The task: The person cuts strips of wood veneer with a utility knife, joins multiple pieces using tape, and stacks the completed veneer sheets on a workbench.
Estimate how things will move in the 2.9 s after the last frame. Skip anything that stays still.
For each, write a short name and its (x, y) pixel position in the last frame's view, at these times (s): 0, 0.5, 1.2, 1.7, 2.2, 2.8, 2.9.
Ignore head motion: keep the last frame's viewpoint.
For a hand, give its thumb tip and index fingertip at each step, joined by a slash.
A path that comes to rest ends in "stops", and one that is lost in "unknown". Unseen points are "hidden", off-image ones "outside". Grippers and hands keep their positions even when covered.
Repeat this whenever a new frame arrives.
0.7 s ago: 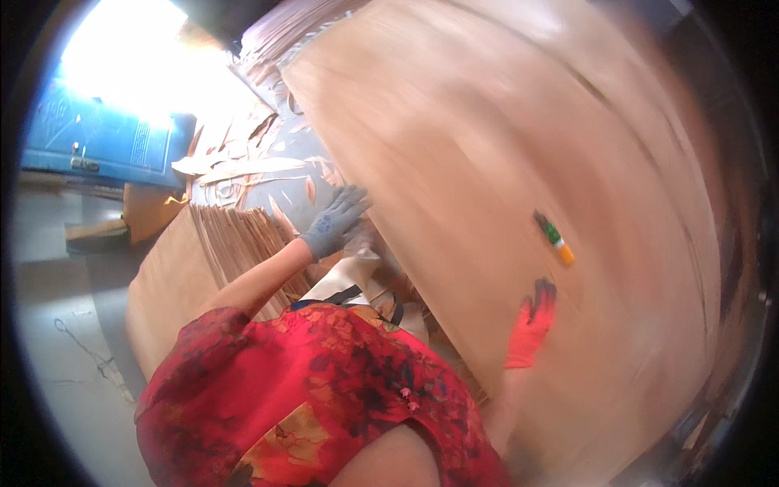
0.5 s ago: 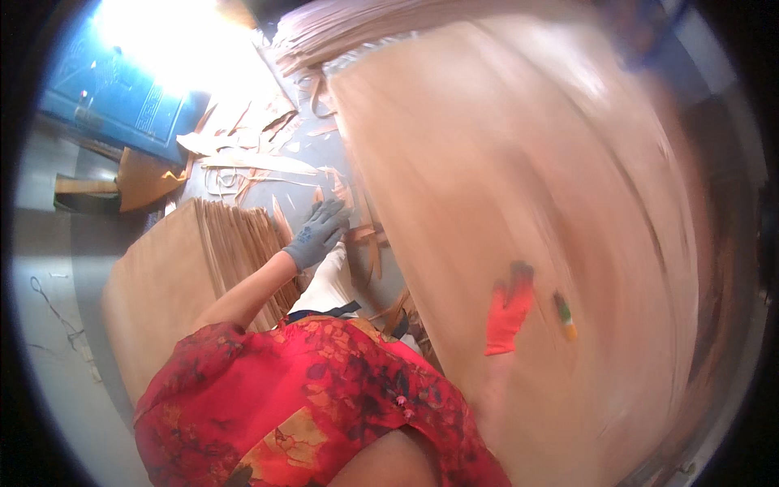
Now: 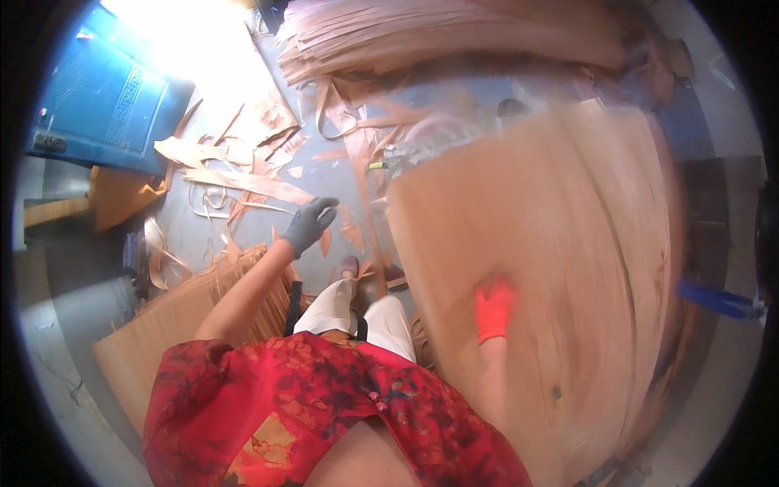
strip of white tape: hidden hidden hidden (499, 184) (522, 363) (533, 338) (532, 334)
left hand: (335, 212)/(337, 202) (469, 123)/(474, 127) (502, 81)/(500, 69) (502, 184)/(518, 139) (518, 367)/(549, 322) (526, 352)/(519, 354) (525, 348)/(518, 350)
right hand: (479, 290)/(498, 272) (474, 301)/(498, 282) (470, 300)/(497, 287) (483, 285)/(507, 271) (523, 367)/(530, 363) (547, 326)/(551, 323) (545, 323)/(549, 320)

